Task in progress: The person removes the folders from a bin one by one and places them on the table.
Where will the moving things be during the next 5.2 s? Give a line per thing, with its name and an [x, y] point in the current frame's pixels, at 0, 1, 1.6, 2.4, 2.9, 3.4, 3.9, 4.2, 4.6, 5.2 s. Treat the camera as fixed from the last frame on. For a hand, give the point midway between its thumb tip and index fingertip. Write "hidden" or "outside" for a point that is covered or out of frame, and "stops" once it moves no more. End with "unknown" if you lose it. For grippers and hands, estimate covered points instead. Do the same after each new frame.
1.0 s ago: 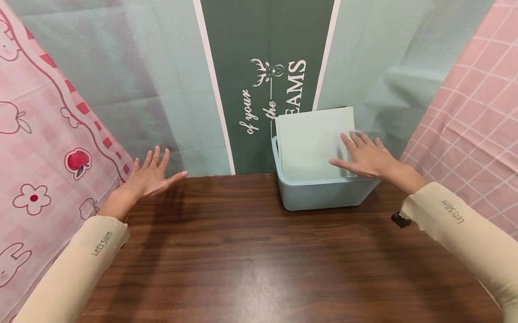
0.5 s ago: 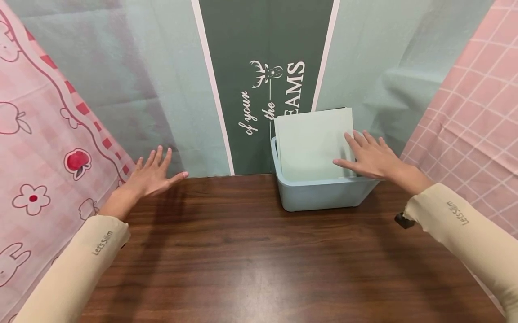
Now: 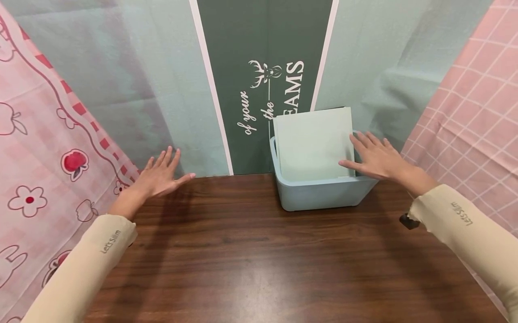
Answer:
right hand: [353, 147] [364, 148] stops

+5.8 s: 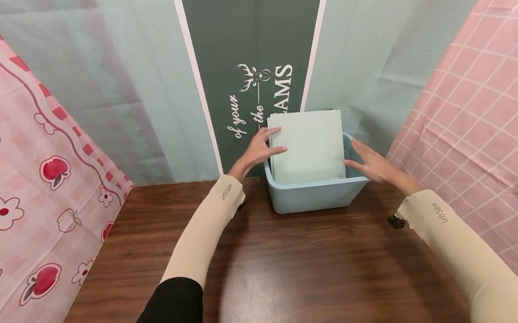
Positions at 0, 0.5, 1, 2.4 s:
left hand: [288, 137] [295, 139] [301, 141] [295, 134]

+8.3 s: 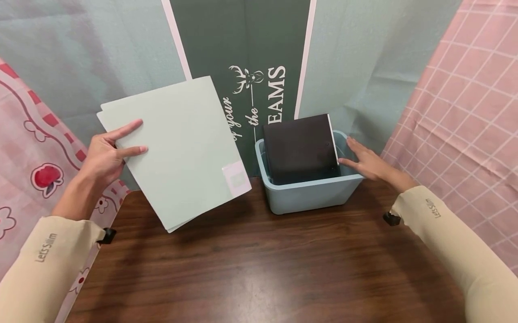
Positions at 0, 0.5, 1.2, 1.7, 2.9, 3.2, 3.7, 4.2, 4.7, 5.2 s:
pale green folder: hidden [176, 168] [174, 186] [171, 192] [158, 214] [158, 221] [156, 227] [151, 229] stops

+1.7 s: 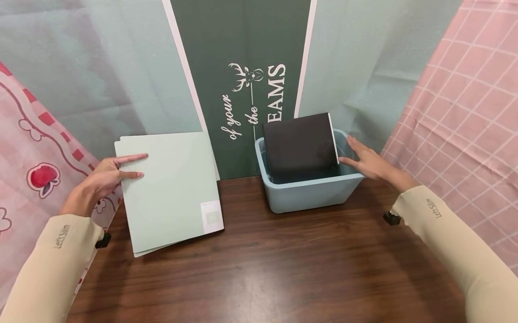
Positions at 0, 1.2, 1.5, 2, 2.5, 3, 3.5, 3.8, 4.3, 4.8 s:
pale green folder: [170, 190] [156, 212] [156, 220] [154, 226] [150, 228] stops
left hand: [146, 165] [132, 188] [133, 194] [133, 201] [131, 201] [135, 203] [133, 205] [132, 205] [134, 204] [141, 200]

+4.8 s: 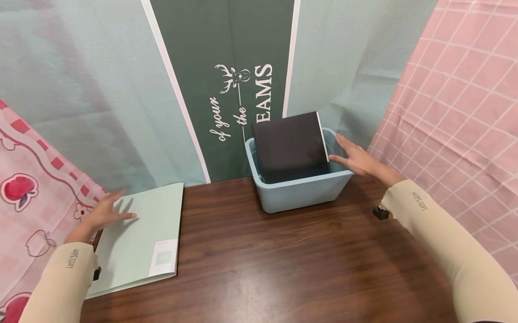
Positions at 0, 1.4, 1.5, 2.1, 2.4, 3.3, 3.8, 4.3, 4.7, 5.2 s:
left hand: [129, 205] [158, 186] [160, 185] [169, 180] [178, 178] [201, 170] [215, 164] [226, 157] [235, 151] [243, 143]

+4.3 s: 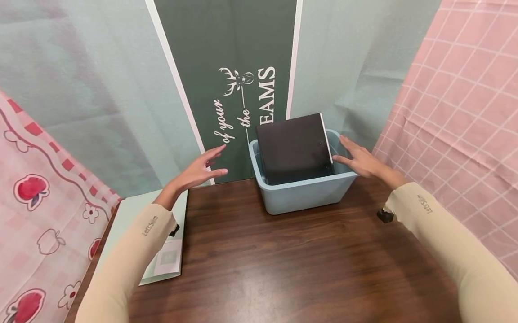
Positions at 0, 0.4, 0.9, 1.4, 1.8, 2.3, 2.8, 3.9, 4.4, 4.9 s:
left hand: [230, 158] [238, 152] [246, 144] [254, 140] [258, 136] [262, 134] [268, 132] [278, 134] [283, 137] [289, 138]

